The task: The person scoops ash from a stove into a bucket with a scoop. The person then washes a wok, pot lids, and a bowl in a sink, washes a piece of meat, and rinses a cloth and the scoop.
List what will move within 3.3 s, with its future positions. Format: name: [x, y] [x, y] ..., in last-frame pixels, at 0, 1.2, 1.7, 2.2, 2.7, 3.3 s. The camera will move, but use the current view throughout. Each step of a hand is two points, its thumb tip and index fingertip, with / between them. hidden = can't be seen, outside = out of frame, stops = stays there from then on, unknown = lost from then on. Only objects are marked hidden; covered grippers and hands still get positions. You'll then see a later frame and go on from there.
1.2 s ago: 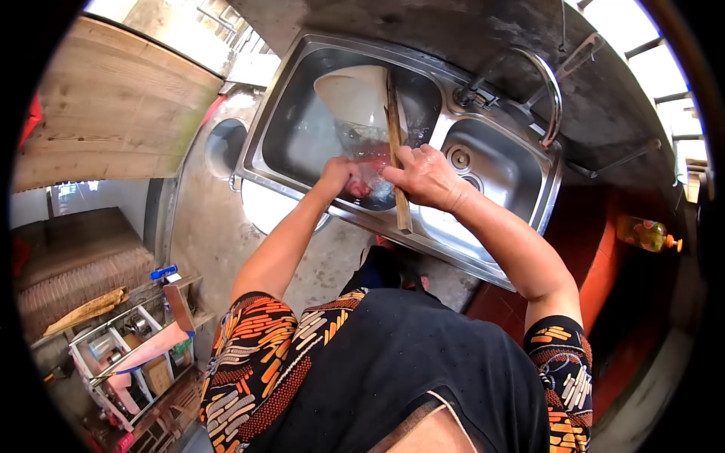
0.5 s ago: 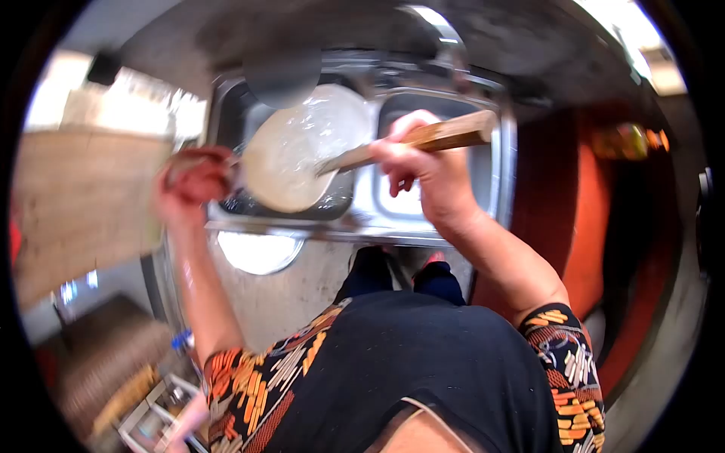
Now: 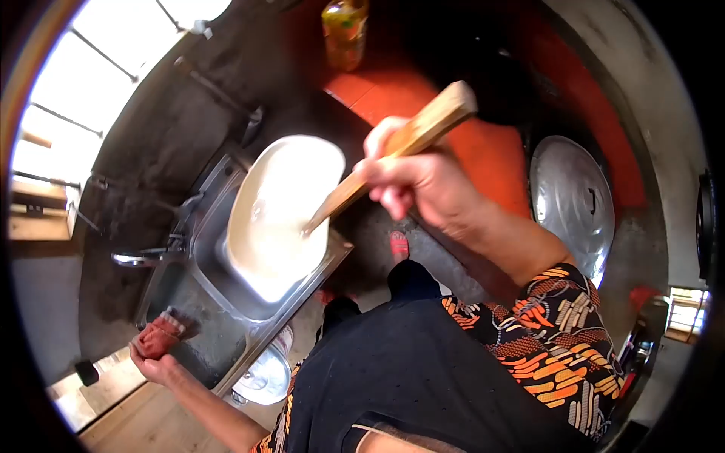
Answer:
cream scoop with wooden handle: [290, 215] [561, 216] [579, 227] [580, 217] [558, 132] [175, 323]
wet reddish cloth: [162, 334] [225, 283] [229, 286] [230, 288] [229, 277] hidden
left hand: [129, 344]/[133, 335] [220, 291]/[220, 293] [218, 297]/[220, 297] [230, 297]/[229, 299] [237, 291]/[233, 290] [240, 343]/[230, 339]
right hand: [361, 168]/[380, 169] [597, 193]/[602, 204] [604, 209]/[608, 209] [587, 199]/[592, 183] [577, 152]/[581, 137] [214, 278]/[211, 260]

